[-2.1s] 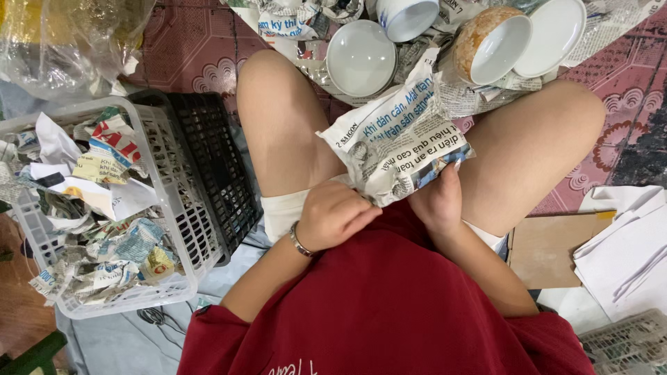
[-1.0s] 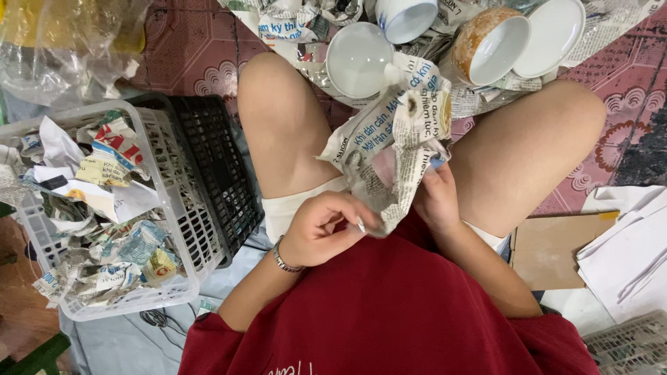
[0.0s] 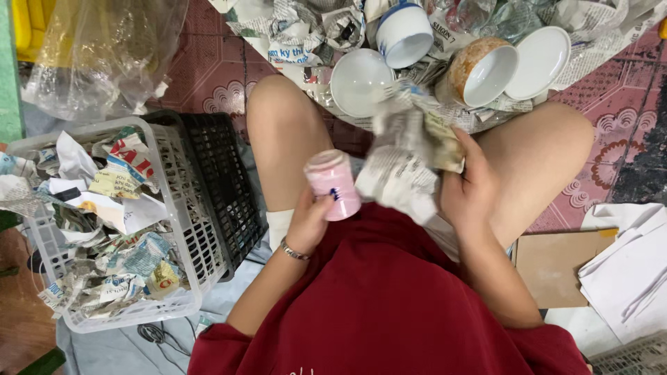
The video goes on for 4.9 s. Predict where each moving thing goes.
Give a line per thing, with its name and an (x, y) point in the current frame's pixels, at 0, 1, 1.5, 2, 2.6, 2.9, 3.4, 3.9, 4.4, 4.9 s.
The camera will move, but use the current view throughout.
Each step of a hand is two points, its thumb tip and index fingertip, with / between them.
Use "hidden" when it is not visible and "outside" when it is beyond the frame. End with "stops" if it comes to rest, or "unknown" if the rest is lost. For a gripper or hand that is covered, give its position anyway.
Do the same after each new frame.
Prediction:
printed newspaper sheet: (409, 154) (359, 154) (359, 154) (359, 154) (309, 182) (296, 168) (299, 163) (282, 173) (238, 196) (280, 195)
pink ceramic cup: (333, 185) (348, 202) (351, 222) (353, 188) outside outside outside outside hidden hidden
left hand: (332, 193)/(333, 164) (355, 219)/(351, 181) (351, 239)/(361, 204) (350, 189)/(363, 170) (297, 174)/(315, 168) (295, 170)/(314, 167) (299, 168)/(315, 167) (289, 170)/(307, 165) (295, 219)/(293, 190) (289, 209)/(267, 170)
right hand: (454, 158)/(457, 132) (378, 229)/(369, 180) (366, 234)/(379, 198) (358, 233)/(356, 174) outside outside outside (359, 212)/(322, 125) (337, 196)/(327, 184) (357, 169)/(349, 157)

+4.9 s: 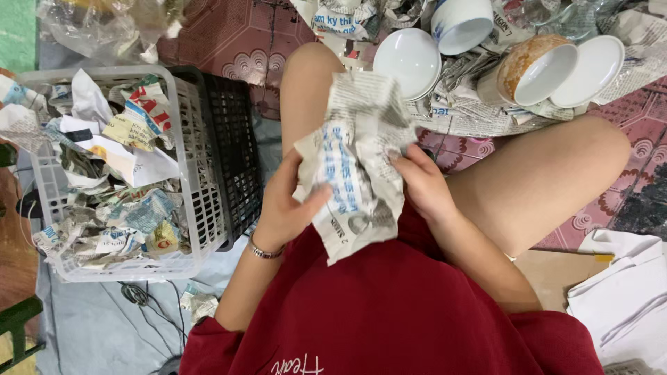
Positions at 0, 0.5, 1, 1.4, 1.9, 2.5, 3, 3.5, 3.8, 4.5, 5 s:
printed newspaper sheet: (354, 167) (334, 155) (342, 142) (332, 145) (328, 142) (341, 148) (342, 172) (347, 168) (340, 164) (343, 151) (319, 152)
left hand: (329, 190)/(310, 145) (305, 187)/(269, 154) (292, 199)/(273, 178) (365, 173)/(360, 136) (356, 164)/(366, 138) (363, 176)/(361, 140) (372, 124)/(362, 121) (378, 108)/(361, 111) (382, 100)/(379, 69) (363, 157)/(356, 119) (318, 139)/(322, 109)
right hand: (395, 160)/(388, 147) (349, 187)/(366, 130) (401, 145)/(406, 143) (399, 147)/(402, 145) (399, 134)/(401, 120) (416, 128)/(406, 118) (411, 143)/(402, 130) (404, 147)/(396, 135) (405, 148)/(397, 148) (402, 159)/(387, 157) (355, 168)/(361, 124)

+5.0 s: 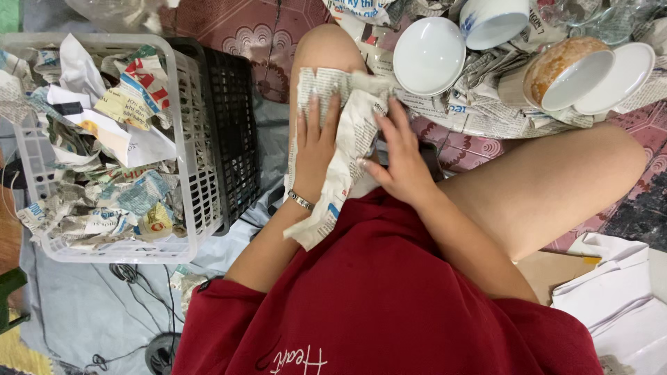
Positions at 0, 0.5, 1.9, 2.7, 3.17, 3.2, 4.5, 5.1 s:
printed newspaper sheet: (339, 151) (337, 142) (331, 149) (331, 138) (328, 136) (328, 136) (324, 131) (323, 131)
left hand: (326, 129)/(333, 98) (363, 154)/(352, 108) (347, 151)/(339, 122) (299, 108)/(342, 89) (319, 111)/(351, 93) (317, 111)/(350, 93) (306, 172)/(280, 177) (288, 172)/(283, 174)
right hand: (364, 164)/(375, 118) (358, 174)/(365, 133) (344, 144)/(362, 96) (334, 140)/(357, 88) (329, 138)/(346, 90) (330, 137)/(347, 90) (334, 125)/(356, 86) (337, 122)/(361, 82)

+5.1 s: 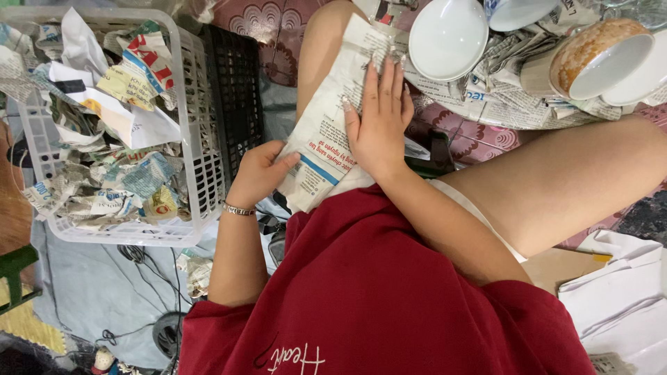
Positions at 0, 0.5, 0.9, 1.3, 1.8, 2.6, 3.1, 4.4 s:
printed newspaper sheet: (333, 117) (341, 114) (326, 113) (332, 152) (335, 120) (339, 101) (346, 101) (359, 112)
left hand: (297, 158)/(291, 160) (295, 161)/(271, 120) (313, 177)/(276, 130) (337, 146)/(347, 116) (364, 140)/(365, 96) (333, 129)/(329, 97) (359, 120)/(347, 71) (330, 129)/(321, 94)
right hand: (349, 107)/(376, 65) (355, 150)/(340, 135) (361, 159)/(347, 139) (374, 182)/(354, 169) (375, 162)/(376, 162) (371, 103)/(375, 110) (378, 127)/(381, 141) (366, 175)/(353, 161)

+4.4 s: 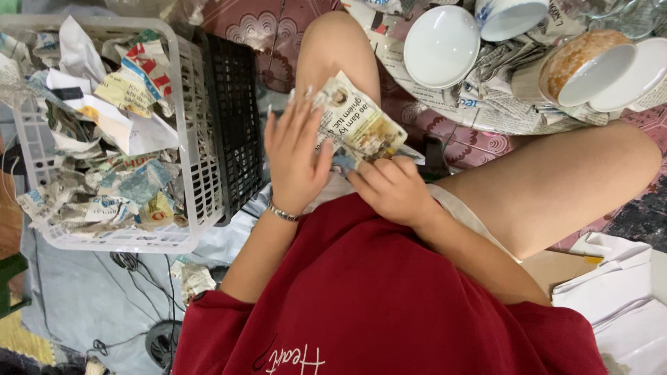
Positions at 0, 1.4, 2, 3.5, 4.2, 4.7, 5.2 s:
printed newspaper sheet: (356, 125) (332, 125) (341, 123) (343, 139) (404, 157) (515, 109) (535, 95)
orange bowl nested in ribbed beige cup: (582, 70) (582, 70) (582, 70) (582, 70) (582, 70) (595, 96) (644, 141)
left hand: (328, 141)/(319, 108) (289, 123)/(287, 97) (340, 148)/(328, 106) (342, 172)/(308, 107) (380, 165)/(386, 147) (498, 103)/(502, 101) (528, 86)/(501, 99)
right hand: (363, 186)/(350, 173) (351, 118)/(371, 112) (353, 129)/(339, 97) (374, 149)/(375, 148) (542, 121)/(619, 106) (560, 119)/(593, 124) (593, 146)/outside

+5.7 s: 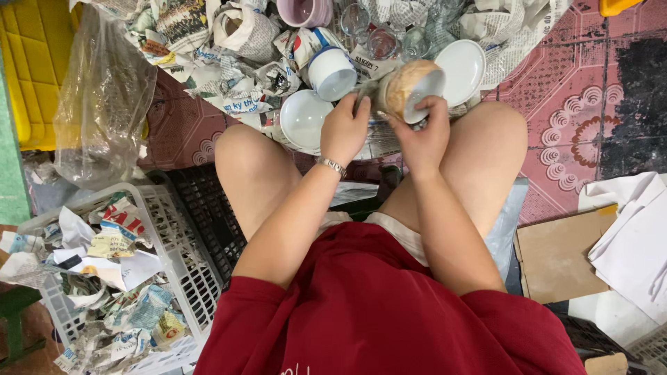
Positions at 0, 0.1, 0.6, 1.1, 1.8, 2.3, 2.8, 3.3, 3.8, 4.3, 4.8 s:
printed newspaper sheet: (371, 102) (366, 101) (353, 112) hidden hidden hidden hidden hidden hidden hidden hidden
small newspaper-wrapped item: (275, 79) (275, 79) (275, 79) (275, 79) (263, 71) (333, 209) (338, 204) (341, 194) (347, 188) stops
left hand: (367, 98)/(362, 96) (363, 108)/(356, 96) (272, 174)/(270, 159) (245, 181)/(242, 170) (239, 180)/(240, 170) (318, 241)/(324, 224) (307, 225)/(312, 206) (307, 221)/(310, 215) (307, 230)/(302, 223) (304, 223)/(297, 218) (304, 223)/(299, 219)
right hand: (393, 119)/(422, 109) (389, 119)/(415, 105) (388, 129)/(414, 103) (321, 150)/(319, 123) (252, 101)/(238, 69) (311, 224)/(305, 187) (322, 224)/(313, 204) (340, 201)/(336, 187) (356, 177)/(340, 173) (352, 178)/(337, 175) (350, 181)/(334, 177)

